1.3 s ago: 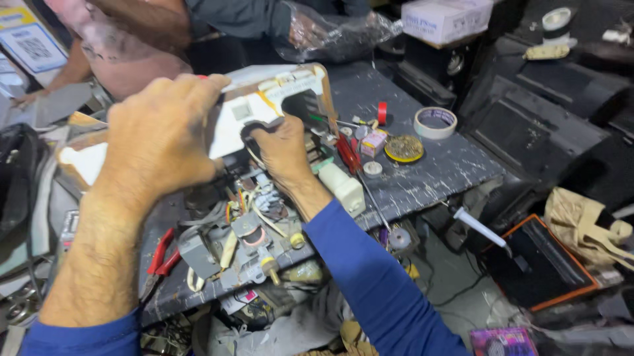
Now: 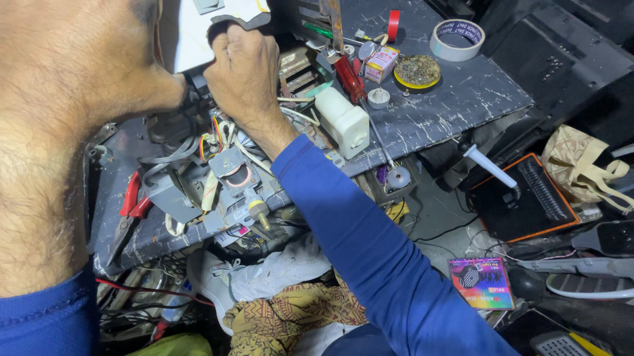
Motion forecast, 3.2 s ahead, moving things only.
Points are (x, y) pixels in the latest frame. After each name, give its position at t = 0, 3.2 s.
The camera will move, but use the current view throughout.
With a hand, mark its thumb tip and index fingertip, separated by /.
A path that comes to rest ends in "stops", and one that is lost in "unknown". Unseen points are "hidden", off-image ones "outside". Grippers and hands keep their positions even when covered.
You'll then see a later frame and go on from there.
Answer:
left hand: (157, 92)/(154, 26) (202, 64)/outside
right hand: (220, 29)/(226, 52) (344, 6)/outside

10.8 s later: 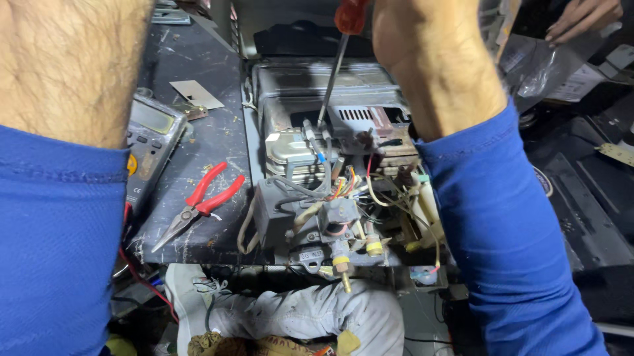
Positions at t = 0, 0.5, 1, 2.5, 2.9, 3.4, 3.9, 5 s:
white rusty metal heater cover: hidden hidden (382, 14) outside outside outside outside hidden
red-handled long screwdriver: hidden (344, 47) (371, 31) (368, 33) (344, 40) (347, 42) (335, 40) hidden

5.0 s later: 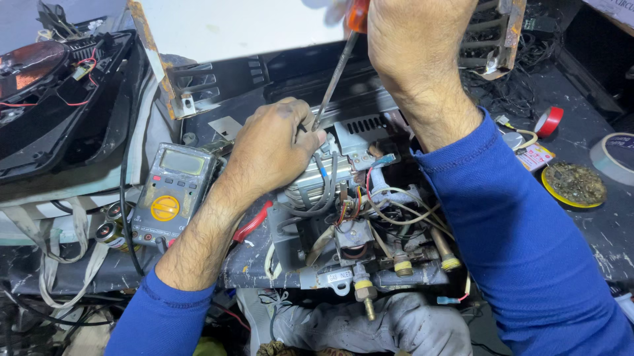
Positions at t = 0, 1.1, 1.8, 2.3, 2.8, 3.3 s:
white rusty metal heater cover: hidden hidden hidden (319, 16) (329, 11) (330, 2)
red-handled long screwdriver: hidden hidden hidden (402, 10) (420, 8) (427, 5)
gray ignition module with electrode leads: (292, 237) (292, 237) (277, 229) (265, 239) (276, 237) (285, 227)
left hand: (320, 133)/(304, 129) (264, 140)/(263, 137) (322, 156)/(334, 133) (252, 167)/(264, 141) (215, 154)/(223, 133) (167, 158)/(173, 142)

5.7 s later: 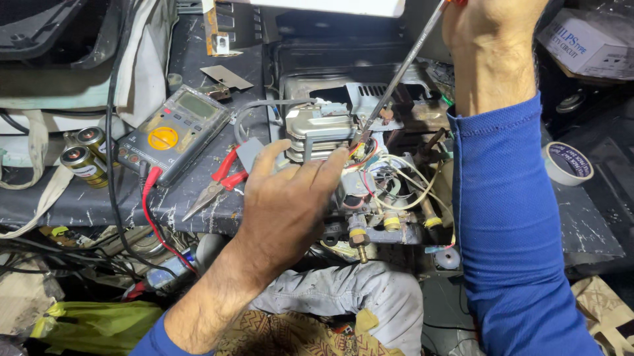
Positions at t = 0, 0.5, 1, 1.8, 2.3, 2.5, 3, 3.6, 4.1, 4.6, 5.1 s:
white rusty metal heater cover: hidden (351, 3) (353, 10) (328, 33) stops
red-handled long screwdriver: hidden (446, 2) (443, 10) (433, 52) (450, 56) (433, 78) (438, 95) (405, 56) (377, 50) (353, 31) (344, 31)
gray ignition module with electrode leads: (254, 158) (250, 165) (267, 185) stops
left hand: (319, 184)/(335, 152) (319, 189)/(323, 183) (328, 221)/(331, 198) (373, 150)/(370, 131) (379, 147)/(373, 139) (371, 155)/(367, 145) (373, 140)/(363, 119) (388, 58)/(393, 28) (392, 68)/(386, 46) (392, 47)/(386, 46) (396, 49)/(380, 40)

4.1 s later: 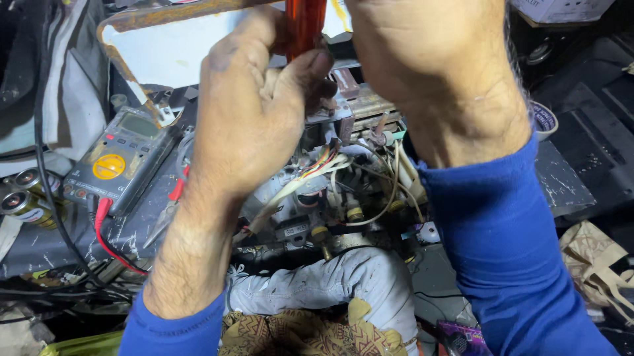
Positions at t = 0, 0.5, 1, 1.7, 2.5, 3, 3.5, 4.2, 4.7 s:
red-handled long screwdriver: (305, 40) (275, 24) (265, 26) (304, 73) (303, 68) (320, 62) (320, 55) (361, 49) (389, 42)
left hand: (319, 57)/(309, 35) (312, 35)/(312, 35) (312, 38)/(305, 28) (333, 71)/(321, 37) (313, 117)/(320, 113) (336, 115)/(314, 120) (332, 105)/(325, 102) (312, 172)/(311, 165) (305, 169)/(304, 161)
right hand: outside/(371, 30) (311, 7)/(299, 52) (298, 14)/(288, 57) outside/(305, 24) outside outside/(362, 16) outside (330, 108)/(337, 90) (347, 100)/(351, 73)

